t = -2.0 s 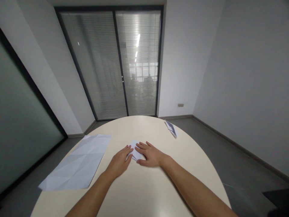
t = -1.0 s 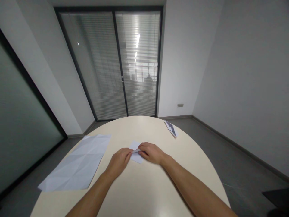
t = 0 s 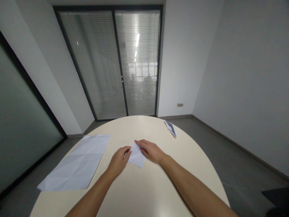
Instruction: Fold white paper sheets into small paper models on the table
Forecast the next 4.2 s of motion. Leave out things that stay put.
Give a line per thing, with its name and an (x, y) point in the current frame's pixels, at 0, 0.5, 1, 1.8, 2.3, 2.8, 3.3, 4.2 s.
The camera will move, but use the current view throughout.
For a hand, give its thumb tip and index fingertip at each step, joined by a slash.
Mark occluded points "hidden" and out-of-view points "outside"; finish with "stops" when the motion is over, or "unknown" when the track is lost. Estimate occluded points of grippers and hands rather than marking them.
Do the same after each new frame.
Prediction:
small white folded paper (origami boat in progress): (136, 154) (136, 154) (136, 155) (137, 156) (139, 155) (140, 156) stops
left hand: (130, 151)/(132, 149) (129, 151)/(131, 150) (129, 151)/(131, 150) (131, 155)/(136, 150) (133, 158)/(137, 154) (134, 162)/(137, 152) (135, 163)/(139, 153) (135, 165)/(140, 156)
right hand: (142, 149)/(135, 141) (141, 148)/(135, 143) (141, 149)/(137, 149) (140, 151)/(136, 150) (142, 148)/(140, 147) (141, 147)/(139, 145) (146, 144)/(145, 144) (147, 143)/(146, 144)

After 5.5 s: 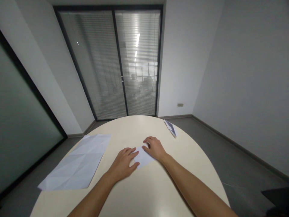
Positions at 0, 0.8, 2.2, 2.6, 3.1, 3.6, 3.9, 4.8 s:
left hand: (137, 162)/(139, 152) (137, 162)/(139, 151) (133, 158)/(138, 151) (135, 162)/(138, 153) (138, 164)/(137, 156) (137, 164)/(139, 154) (137, 163)/(139, 154) (133, 156)/(136, 153)
right hand: (144, 146)/(144, 143) (140, 155)/(140, 144) (139, 154)/(140, 142) (142, 148)/(142, 142) (142, 147)/(143, 143) (142, 148)/(142, 144) (143, 149)/(143, 145) (139, 147)/(139, 141)

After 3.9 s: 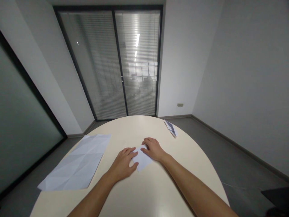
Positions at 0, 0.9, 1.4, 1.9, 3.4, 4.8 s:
small white folded paper (origami boat in progress): (142, 158) (140, 158) (137, 150) (135, 146) (137, 150) (135, 149)
left hand: (136, 163)/(139, 154) (133, 156)/(135, 153) (129, 148)/(130, 148) (126, 147)/(127, 147) (134, 155)/(137, 156) (130, 154)/(135, 149)
right hand: (142, 149)/(143, 145) (138, 147)/(138, 141) (138, 150)/(138, 140) (141, 147)/(139, 135) (143, 152)/(141, 154) (142, 150)/(136, 149)

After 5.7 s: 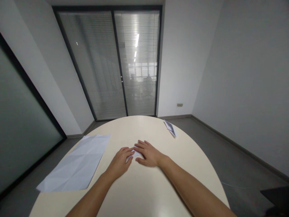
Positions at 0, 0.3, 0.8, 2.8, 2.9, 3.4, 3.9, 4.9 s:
left hand: (132, 156)/(136, 152) (132, 156)/(137, 152) (132, 155)/(136, 152) (126, 152)/(125, 157) (126, 152)/(125, 156) (129, 154)/(130, 152) (130, 152)/(130, 151) (128, 150)/(130, 146)

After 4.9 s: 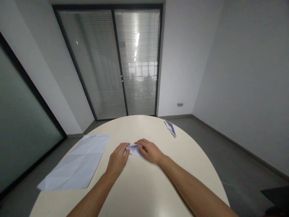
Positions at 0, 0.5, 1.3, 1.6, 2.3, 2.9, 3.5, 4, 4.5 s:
left hand: (128, 149)/(130, 145) (131, 151)/(135, 148) (135, 157)/(138, 156) (133, 155)/(137, 149) (134, 162)/(140, 161) (134, 156)/(137, 155) (136, 157)/(137, 148) stops
right hand: (139, 148)/(134, 144) (141, 147)/(134, 146) (138, 156)/(133, 148) (137, 158)/(134, 145) (138, 152)/(135, 145) (137, 157)/(135, 145) (136, 155)/(133, 149) (138, 152)/(134, 149) (138, 158)/(132, 150)

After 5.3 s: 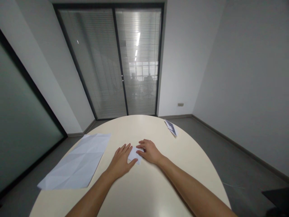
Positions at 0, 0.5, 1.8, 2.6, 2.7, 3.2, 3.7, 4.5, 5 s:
small white folded paper (origami boat in progress): (135, 154) (135, 152) (134, 148) stops
left hand: (135, 159)/(133, 147) (134, 156)/(131, 147) (131, 149)/(134, 148) (131, 150)/(133, 148) (131, 150)/(132, 148) (129, 148)/(131, 147) (125, 145)/(125, 145) (122, 143)/(122, 144) (122, 143)/(122, 143)
right hand: (137, 151)/(136, 148) (138, 154)/(141, 148) (136, 149)/(134, 149) (136, 148)/(133, 147) (136, 148)/(133, 148) (137, 146)/(134, 146) (143, 140)/(142, 139) (143, 143)/(143, 139) (138, 151)/(141, 140)

